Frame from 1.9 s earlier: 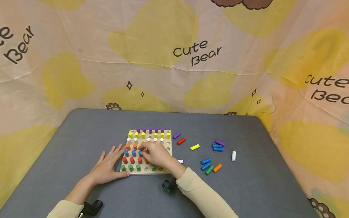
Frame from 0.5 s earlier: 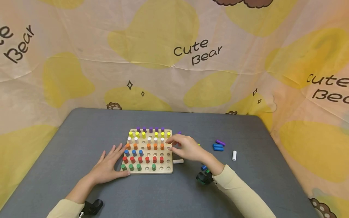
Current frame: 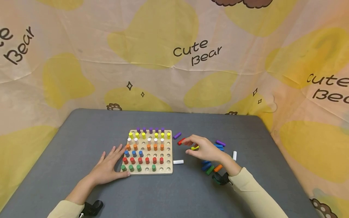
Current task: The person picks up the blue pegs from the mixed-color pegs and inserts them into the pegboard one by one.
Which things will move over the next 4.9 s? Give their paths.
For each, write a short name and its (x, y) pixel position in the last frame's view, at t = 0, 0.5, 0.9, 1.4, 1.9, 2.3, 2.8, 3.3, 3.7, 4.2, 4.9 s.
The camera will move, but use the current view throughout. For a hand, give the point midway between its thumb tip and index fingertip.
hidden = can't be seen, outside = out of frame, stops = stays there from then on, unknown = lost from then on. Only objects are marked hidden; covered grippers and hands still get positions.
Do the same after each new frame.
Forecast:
blue peg: (206, 162) (206, 162) (206, 162) (206, 161) (207, 159) (207, 158) (207, 158) (203, 152) (196, 151) (188, 144) (173, 145)
right hand: (182, 149) (195, 153) (201, 159) (202, 159) (203, 159) (204, 160) (203, 159) (199, 155) (193, 152) (184, 146) (170, 147)

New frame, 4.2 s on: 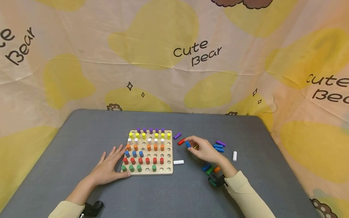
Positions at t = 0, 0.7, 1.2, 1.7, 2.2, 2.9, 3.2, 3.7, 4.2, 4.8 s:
blue peg: (188, 144) (173, 145) (164, 145) (155, 148) (150, 151) stops
right hand: (184, 146) (170, 147) (160, 147) (151, 149) (146, 152) (145, 153) (145, 153) (144, 152) (151, 148) (167, 147)

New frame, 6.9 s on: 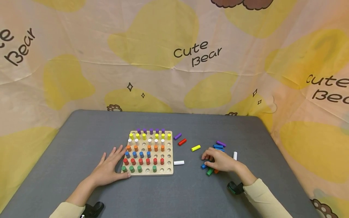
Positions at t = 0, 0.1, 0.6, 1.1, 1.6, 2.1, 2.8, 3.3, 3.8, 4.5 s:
blue peg: (204, 166) (204, 166) (206, 163) (205, 160) (205, 160) (202, 156) (189, 151) (181, 148) (176, 147) (164, 150)
right hand: (202, 163) (202, 163) (202, 163) (202, 161) (202, 162) (198, 158) (185, 152) (178, 150) (172, 147) (160, 151)

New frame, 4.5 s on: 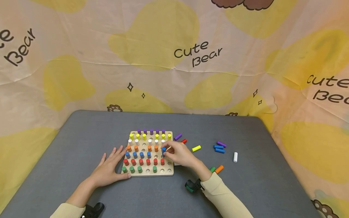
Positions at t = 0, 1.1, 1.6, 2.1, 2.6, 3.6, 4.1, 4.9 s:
blue peg: (164, 151) (156, 153) stops
right hand: (161, 152) (153, 154) (153, 154) (153, 154) (160, 149) (195, 138) (211, 139) (220, 146)

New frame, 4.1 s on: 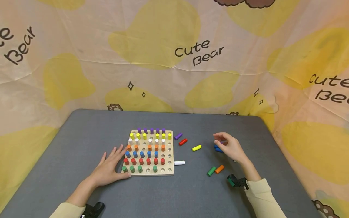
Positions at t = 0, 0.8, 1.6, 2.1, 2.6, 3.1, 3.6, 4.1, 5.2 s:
blue peg: (219, 150) (219, 150) (220, 150) (220, 150) (220, 149) (216, 144) (205, 139) (194, 139) (170, 149)
right hand: (212, 139) (220, 146) (219, 150) (218, 151) (218, 150) (214, 145) (203, 141) (191, 138) (167, 150)

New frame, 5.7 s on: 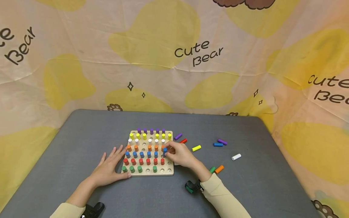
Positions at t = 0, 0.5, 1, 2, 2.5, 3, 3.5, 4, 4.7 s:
right hand: (162, 152) (161, 154) (160, 154) (166, 151) (188, 141) (206, 137) (214, 139) (217, 142) (216, 146)

